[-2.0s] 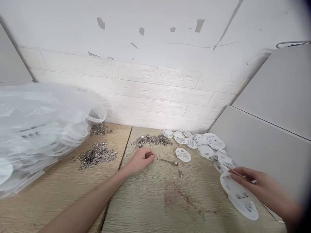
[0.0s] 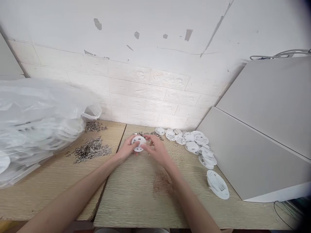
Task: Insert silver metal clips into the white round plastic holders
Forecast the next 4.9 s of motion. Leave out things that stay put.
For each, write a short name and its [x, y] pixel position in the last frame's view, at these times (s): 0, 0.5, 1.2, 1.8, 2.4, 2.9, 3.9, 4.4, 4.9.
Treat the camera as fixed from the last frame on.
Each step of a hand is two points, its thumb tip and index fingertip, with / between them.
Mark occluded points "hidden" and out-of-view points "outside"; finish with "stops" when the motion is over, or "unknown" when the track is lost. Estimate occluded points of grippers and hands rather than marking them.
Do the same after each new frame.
white round plastic holder: [138, 143] [143, 148] [143, 150] [144, 149] [143, 150] [142, 151] [145, 152] [144, 152] [139, 149]
left hand: [144, 141]/[142, 137] [145, 148]/[144, 144] [145, 150]/[142, 139] [146, 148]/[139, 145] [145, 146]/[139, 146] [144, 148]/[142, 144] [146, 148]/[143, 150] [147, 147]/[142, 149] [144, 147]/[139, 139]
right hand: [142, 144]/[143, 138] [159, 144]/[154, 140] [160, 144]/[157, 143] [158, 144]/[154, 144] [157, 144]/[155, 143] [154, 144]/[152, 144] [152, 143]/[151, 143] [151, 145]/[149, 145] [155, 142]/[154, 144]

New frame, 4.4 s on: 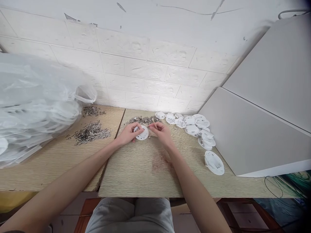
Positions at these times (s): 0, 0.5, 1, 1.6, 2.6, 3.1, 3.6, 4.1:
thin wooden stick tool: [154, 126] [157, 125] [149, 128] [148, 128] hidden hidden [146, 133] [152, 129]
left hand: [145, 130]/[141, 132] [142, 129]/[138, 122] [143, 129]/[142, 126] [145, 130]/[146, 131] [139, 128]/[142, 131] [139, 129]/[143, 131] [141, 130]/[144, 133] [138, 128]/[143, 131]
right hand: [150, 127]/[148, 127] [154, 125]/[153, 126] [146, 128]/[146, 129] [146, 129]/[146, 131] [143, 130]/[148, 135] [144, 131]/[148, 135] [144, 135]/[144, 138] [144, 130]/[147, 135]

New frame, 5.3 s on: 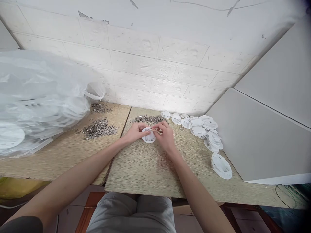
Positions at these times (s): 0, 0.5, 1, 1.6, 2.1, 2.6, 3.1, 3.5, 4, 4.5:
thin wooden stick tool: [155, 129] [153, 132] [153, 133] [154, 132] [154, 131] [155, 130] [153, 130] [153, 129] [154, 128] [151, 124]
right hand: [152, 129]/[151, 129] [154, 130]/[150, 131] [153, 131]/[149, 132] [151, 132]/[151, 134] [151, 130]/[150, 133] [151, 129]/[156, 135] [151, 130]/[154, 135] [150, 130]/[153, 135] [149, 129]/[150, 131] [150, 128]/[151, 131]

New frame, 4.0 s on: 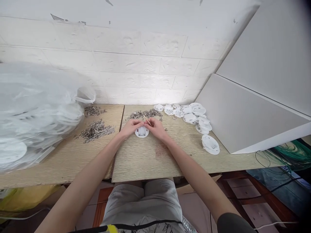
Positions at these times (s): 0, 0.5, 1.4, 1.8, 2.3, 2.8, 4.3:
white round plastic holder: [142, 131] [142, 130] [143, 130] [143, 130] [143, 132] [147, 124] [144, 124]
thin wooden stick tool: [148, 122] [144, 118] [144, 119] [147, 121] [148, 123] [155, 114] [149, 124]
left hand: [146, 123]/[147, 125] [145, 124]/[146, 123] [144, 125]/[146, 124] [144, 127]/[146, 125] [144, 129]/[146, 125] [145, 122]/[145, 115] [143, 118]/[145, 120]
right hand: [144, 123]/[145, 125] [145, 123]/[146, 125] [145, 122]/[144, 122] [145, 122]/[144, 123] [145, 123]/[145, 125] [151, 118]/[149, 118] [150, 124]/[149, 128]

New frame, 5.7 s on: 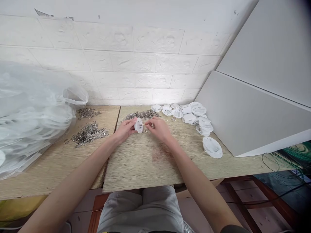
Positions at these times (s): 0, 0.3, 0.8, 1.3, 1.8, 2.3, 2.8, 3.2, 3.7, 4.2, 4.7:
left hand: [138, 118]/[141, 122] [138, 118]/[141, 122] [141, 121]/[143, 123] [139, 120]/[142, 122] [138, 118]/[141, 121] [142, 120]/[141, 122] [141, 121]/[142, 122] [135, 115]/[138, 118] [138, 119]/[141, 119] [144, 127]/[141, 126] [143, 127]/[141, 127]
right hand: [147, 125]/[144, 125] [147, 126]/[145, 127] [147, 126]/[145, 128] [146, 126]/[144, 127] [147, 127]/[145, 129] [147, 127]/[146, 130] [147, 127]/[145, 130] [146, 121]/[146, 125] [144, 124]/[145, 127] [142, 124]/[144, 127] [149, 116]/[146, 124]

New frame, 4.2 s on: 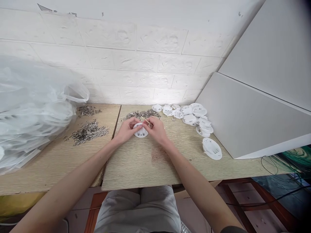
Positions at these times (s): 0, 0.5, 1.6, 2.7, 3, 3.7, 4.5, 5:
white round plastic holder: [141, 130] [142, 128] [139, 138] [141, 145] stops
thin wooden stick tool: [146, 120] [148, 122] [146, 126] [147, 131] stops
left hand: [144, 126]/[142, 125] [143, 126]/[142, 127] [141, 134]/[141, 134] [142, 140]/[139, 140] [126, 121]/[124, 124] [114, 127]/[115, 129] [113, 126]/[116, 125] [114, 127]/[118, 125]
right hand: [143, 123]/[145, 126] [150, 116]/[147, 124] [144, 133]/[146, 136] [143, 139]/[147, 141] [143, 138]/[145, 140] [142, 138]/[147, 139] stops

